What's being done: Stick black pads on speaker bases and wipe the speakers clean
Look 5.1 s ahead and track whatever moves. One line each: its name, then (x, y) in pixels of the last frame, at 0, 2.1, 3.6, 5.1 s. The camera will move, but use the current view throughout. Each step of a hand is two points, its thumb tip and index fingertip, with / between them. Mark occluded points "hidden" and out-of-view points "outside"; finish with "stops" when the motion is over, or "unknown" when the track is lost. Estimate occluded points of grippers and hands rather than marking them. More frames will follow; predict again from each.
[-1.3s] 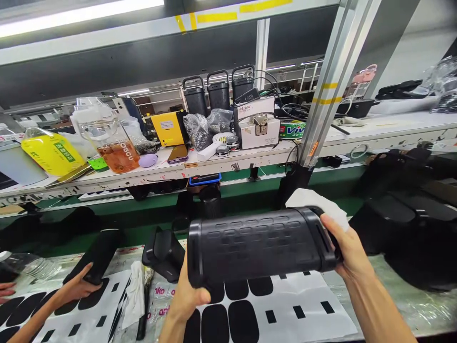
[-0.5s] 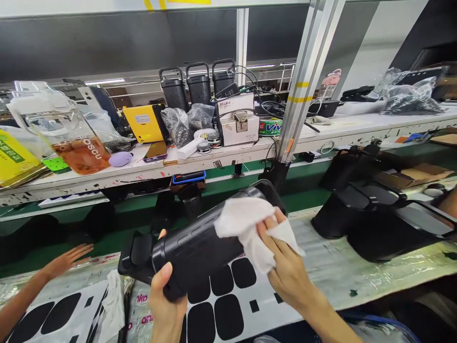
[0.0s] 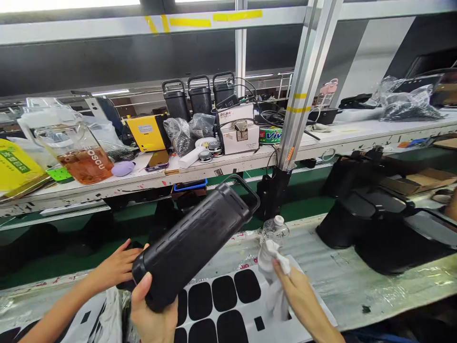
black portable speaker with handle: (193, 243) (218, 272) (255, 267) (224, 271)
white wiping cloth: (277, 281) (232, 245) hidden (289, 252)
left hand: (111, 242)/(117, 231) (227, 281)/(214, 243) (161, 265)/(186, 256) (145, 274)/(172, 267)
right hand: (272, 258)/(265, 256) (237, 267)/(230, 244) unknown

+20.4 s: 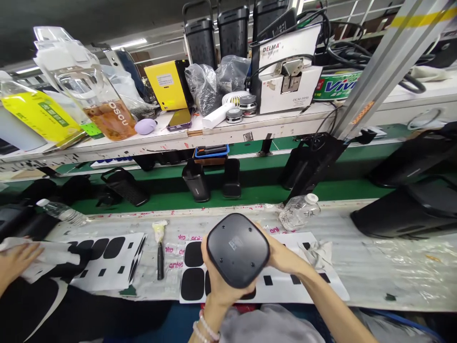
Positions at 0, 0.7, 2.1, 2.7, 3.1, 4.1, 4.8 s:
black portable speaker with handle: (237, 253) (227, 249) (226, 250) (227, 251) (221, 252) (220, 256) (220, 256)
black adhesive pad with square cutout: (260, 250) (260, 250) (258, 253) (287, 262) (259, 249) (228, 245) (227, 246)
right hand: (260, 256)/(246, 221) (262, 244)/(266, 242) (268, 256)/(261, 258) (300, 256)/(305, 254) (267, 238)/(275, 236) (233, 237)/(241, 234) (231, 237)/(240, 235)

